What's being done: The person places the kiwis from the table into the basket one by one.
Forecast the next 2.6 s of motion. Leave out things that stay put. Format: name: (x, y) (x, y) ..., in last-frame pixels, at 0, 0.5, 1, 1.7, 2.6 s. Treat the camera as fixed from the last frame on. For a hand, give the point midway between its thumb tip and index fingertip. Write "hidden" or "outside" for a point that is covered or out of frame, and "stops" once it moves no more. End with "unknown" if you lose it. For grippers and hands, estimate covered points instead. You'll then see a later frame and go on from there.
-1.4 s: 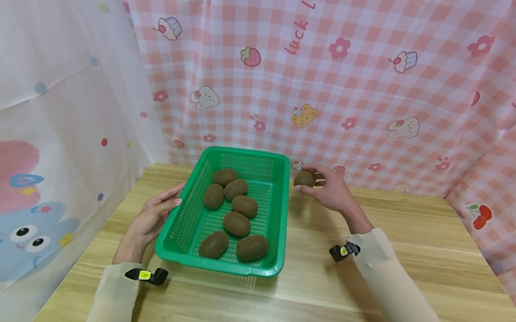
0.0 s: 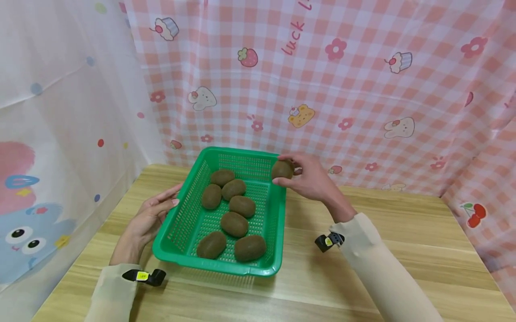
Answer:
brown kiwi: (282, 171) (275, 170) (272, 172) (270, 172) (257, 178)
right hand: (273, 170) (266, 169) (263, 170) (261, 170) (265, 167)

